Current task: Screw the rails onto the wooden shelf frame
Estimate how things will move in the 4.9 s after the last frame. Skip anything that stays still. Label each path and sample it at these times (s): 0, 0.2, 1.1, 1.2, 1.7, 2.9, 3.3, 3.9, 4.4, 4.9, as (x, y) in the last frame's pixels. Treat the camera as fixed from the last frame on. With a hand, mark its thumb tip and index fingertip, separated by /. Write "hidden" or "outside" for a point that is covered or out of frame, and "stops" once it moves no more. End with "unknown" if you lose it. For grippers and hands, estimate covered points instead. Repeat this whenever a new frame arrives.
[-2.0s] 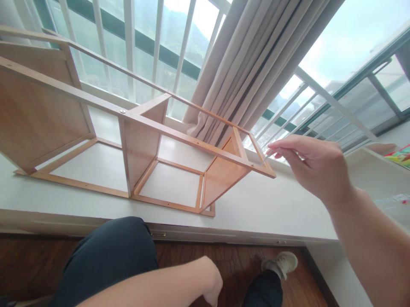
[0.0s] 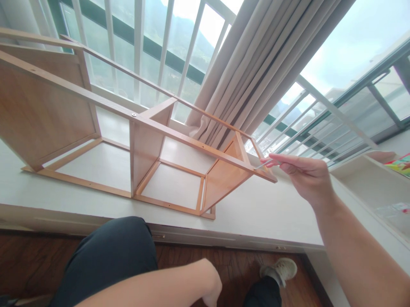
right hand: (278, 165)/(272, 155) (276, 163)/(270, 156) (271, 161)/(269, 159) (270, 159)/(269, 159) (267, 158)/(269, 159) (264, 151)/(272, 167) (266, 153)/(275, 169) (272, 143)/(273, 161) (275, 157)/(270, 159) (273, 158)/(264, 164)

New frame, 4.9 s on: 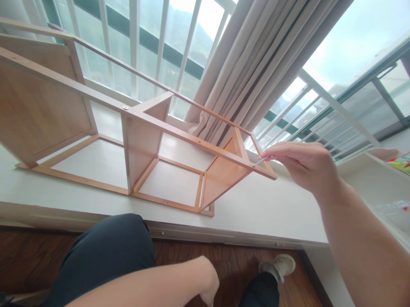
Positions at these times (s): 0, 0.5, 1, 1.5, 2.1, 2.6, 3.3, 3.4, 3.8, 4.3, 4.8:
right hand: (272, 155)/(263, 161) (268, 157)/(260, 161) (265, 155)/(264, 166) (267, 153)/(264, 162) (265, 152)/(266, 165) (267, 151)/(283, 170) (273, 155)/(266, 161) (273, 156)/(266, 161) (273, 156)/(265, 164) stops

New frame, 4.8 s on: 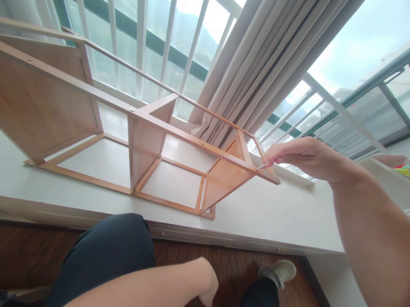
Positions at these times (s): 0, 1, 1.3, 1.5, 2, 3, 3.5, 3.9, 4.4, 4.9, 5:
left hand: outside/(206, 305) outside/(204, 303) outside/(205, 305) outside/(206, 306) outside outside/(205, 299) outside/(206, 301) outside/(207, 299) stops
right hand: (274, 160)/(268, 170) (276, 159)/(274, 169) (273, 157)/(278, 170) (274, 157)/(276, 170) (267, 154)/(281, 171) (271, 155)/(271, 167) unknown

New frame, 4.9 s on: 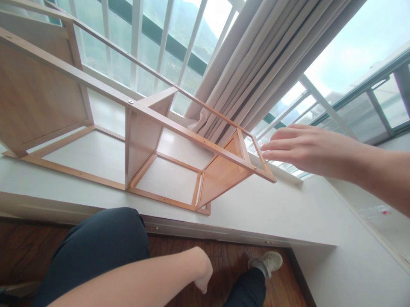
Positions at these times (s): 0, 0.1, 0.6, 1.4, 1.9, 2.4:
right hand: (280, 151)/(269, 164) (280, 153)/(264, 163) (274, 161)/(263, 160) (269, 159)/(275, 168) (262, 158)/(293, 178) (286, 158)/(270, 164)

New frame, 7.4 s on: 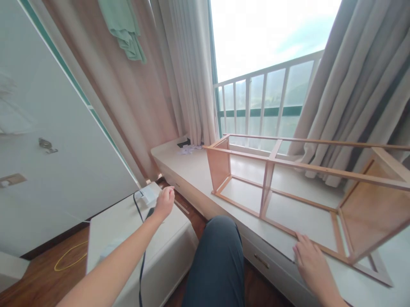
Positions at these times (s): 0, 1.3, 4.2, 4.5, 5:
wooden shelf frame: (270, 179) outside (286, 181) (314, 180) (297, 178)
small metal screw: (172, 188) hidden hidden hidden (264, 173)
right hand: (294, 244)/(293, 249) outside outside/(408, 223) outside outside

